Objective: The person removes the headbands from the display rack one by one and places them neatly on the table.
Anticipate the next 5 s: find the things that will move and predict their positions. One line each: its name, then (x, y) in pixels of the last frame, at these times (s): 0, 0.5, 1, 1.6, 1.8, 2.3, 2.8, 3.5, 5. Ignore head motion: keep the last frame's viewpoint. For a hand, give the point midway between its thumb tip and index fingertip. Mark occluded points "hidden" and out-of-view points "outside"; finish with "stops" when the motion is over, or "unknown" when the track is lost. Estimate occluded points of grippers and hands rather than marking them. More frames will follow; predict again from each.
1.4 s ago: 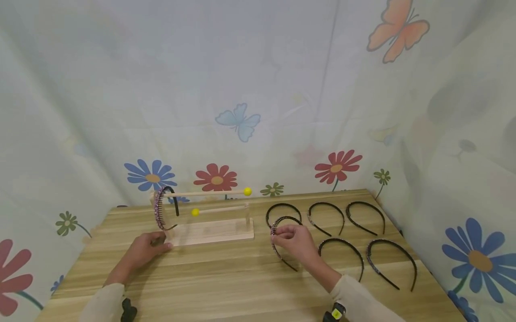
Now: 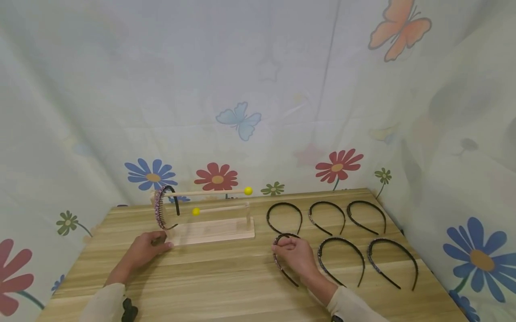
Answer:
right hand: (270, 244) (268, 248) (265, 251) (262, 234) (254, 223) (214, 205) (181, 205) (158, 214) (164, 209)

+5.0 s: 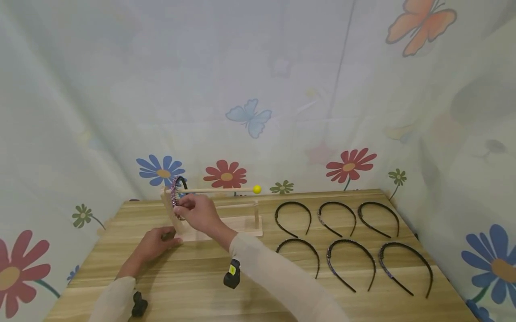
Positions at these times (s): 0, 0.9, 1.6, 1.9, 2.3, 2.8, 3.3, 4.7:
black headband with purple beads: (179, 196) (196, 188) (212, 187) (219, 184) (230, 181) (246, 175) (256, 174) (257, 211)
right hand: (173, 206) (192, 195) (207, 194) (214, 191) (225, 185) (239, 179) (248, 179) (244, 211)

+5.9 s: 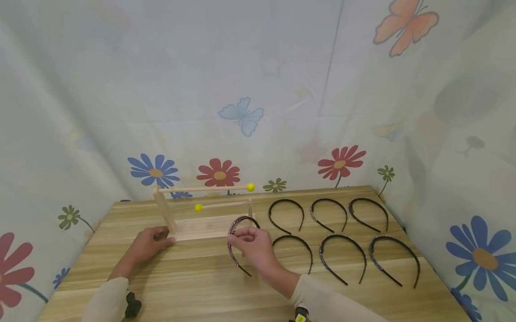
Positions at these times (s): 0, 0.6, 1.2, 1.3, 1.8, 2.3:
black headband with purple beads: (244, 242) (242, 252) (242, 258) (241, 258) (240, 260) (240, 263)
right hand: (227, 235) (224, 241) (223, 246) (223, 247) (220, 249) (217, 257)

